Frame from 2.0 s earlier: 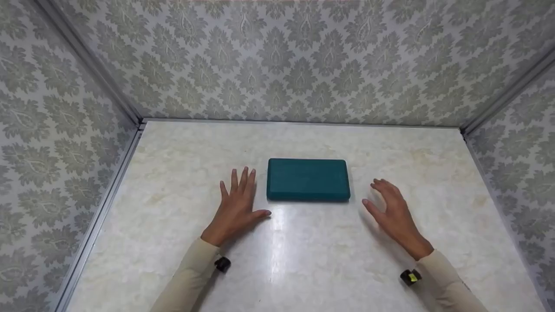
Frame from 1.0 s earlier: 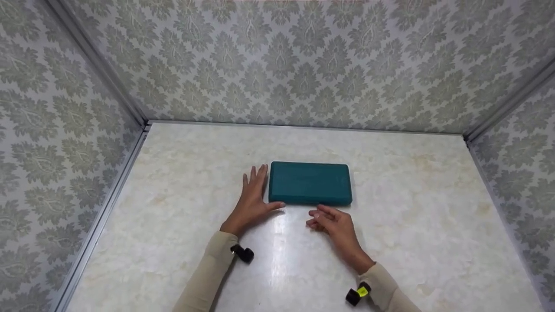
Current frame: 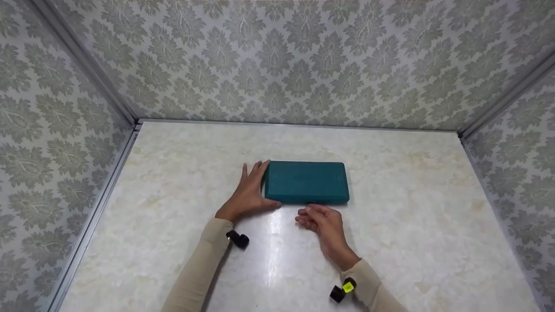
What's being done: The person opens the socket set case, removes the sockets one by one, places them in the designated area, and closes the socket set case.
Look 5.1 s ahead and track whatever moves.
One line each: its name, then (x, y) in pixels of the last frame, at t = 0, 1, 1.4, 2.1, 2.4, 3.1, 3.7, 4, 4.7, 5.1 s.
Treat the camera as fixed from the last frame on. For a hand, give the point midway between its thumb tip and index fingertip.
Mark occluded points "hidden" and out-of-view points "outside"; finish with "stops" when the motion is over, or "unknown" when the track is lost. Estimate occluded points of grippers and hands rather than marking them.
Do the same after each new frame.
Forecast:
teal socket set case: (306, 182) (310, 180) (310, 182) (310, 184) (310, 183) (310, 184) (312, 185) (312, 194) (312, 184) (312, 180)
left hand: (271, 178) (271, 174) (271, 175) (269, 175) (267, 171) (268, 170) (275, 181) (273, 189) stops
right hand: (300, 205) (305, 194) (303, 198) (304, 201) (317, 201) (347, 180) (347, 177) (351, 177) (348, 163) (346, 159)

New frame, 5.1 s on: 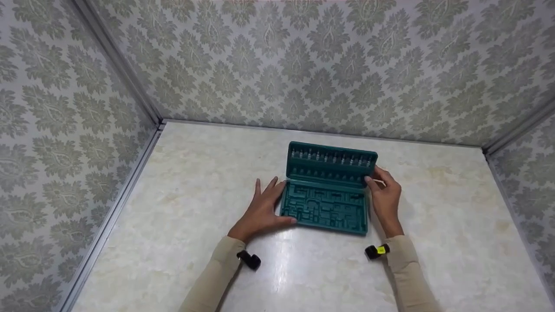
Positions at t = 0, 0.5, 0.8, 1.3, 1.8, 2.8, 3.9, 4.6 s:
small metal bit socket: (368, 162) (368, 162) (368, 162) (368, 162) (368, 162) (357, 169) (357, 168) (362, 163)
right hand: (363, 169) (359, 168) (358, 171) (358, 173) (357, 175) (352, 164) (352, 165) (357, 159)

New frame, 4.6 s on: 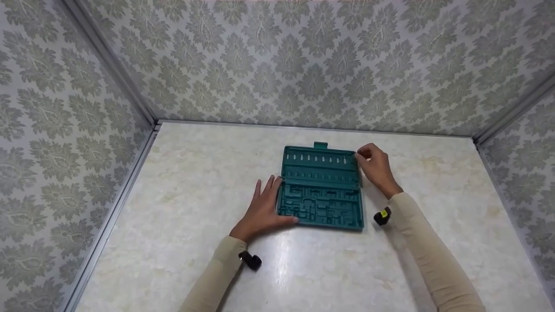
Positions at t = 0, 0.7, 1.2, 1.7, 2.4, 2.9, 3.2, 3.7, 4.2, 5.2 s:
small metal bit socket: (356, 154) (378, 174) (370, 177) (371, 182) (368, 181) (365, 181) (368, 181) (371, 181) hidden hidden
right hand: (352, 152) (372, 173) (366, 179) (366, 183) (365, 181) (361, 179) (363, 183) (366, 181) (355, 164) (340, 159)

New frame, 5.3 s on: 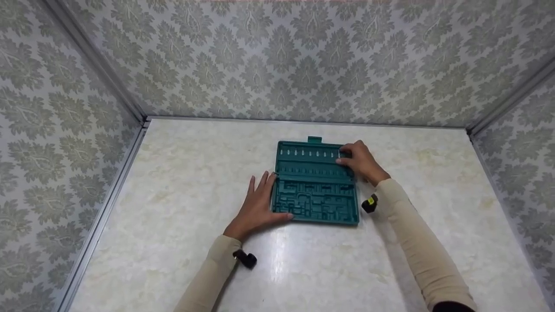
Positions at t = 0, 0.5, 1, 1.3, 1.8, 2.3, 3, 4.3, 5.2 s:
small metal bit socket: (339, 155) (339, 155) (339, 154) (339, 155) (339, 154) (339, 153) (347, 140) (377, 176) (371, 177)
right hand: (333, 153) (333, 152) (333, 153) (334, 153) (333, 153) (334, 153) (339, 142) (370, 175) (366, 175)

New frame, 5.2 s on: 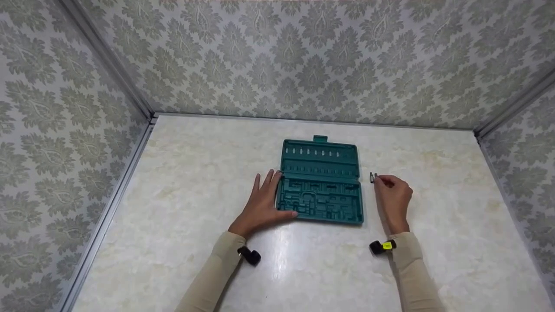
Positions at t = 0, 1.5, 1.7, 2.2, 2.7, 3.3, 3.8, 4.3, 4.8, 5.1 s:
small metal bit socket: (338, 154) (338, 154) (338, 154) (338, 154) (338, 154) (338, 154) (339, 153) (359, 148) (385, 166) (389, 173)
right hand: (371, 175) (373, 171) (367, 165) (338, 157) (331, 152) (332, 151) (334, 148) (354, 147) (378, 163) (382, 171)

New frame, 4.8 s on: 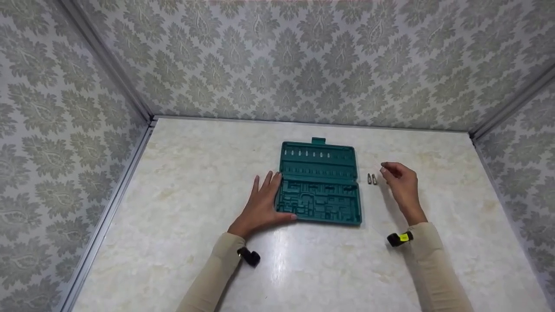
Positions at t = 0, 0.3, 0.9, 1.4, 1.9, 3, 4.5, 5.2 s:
small metal bit socket: (382, 167) (386, 174) (383, 177) stops
right hand: (375, 164) (379, 172) (377, 176) (375, 175) (374, 175) (374, 171) (323, 153) (324, 152)

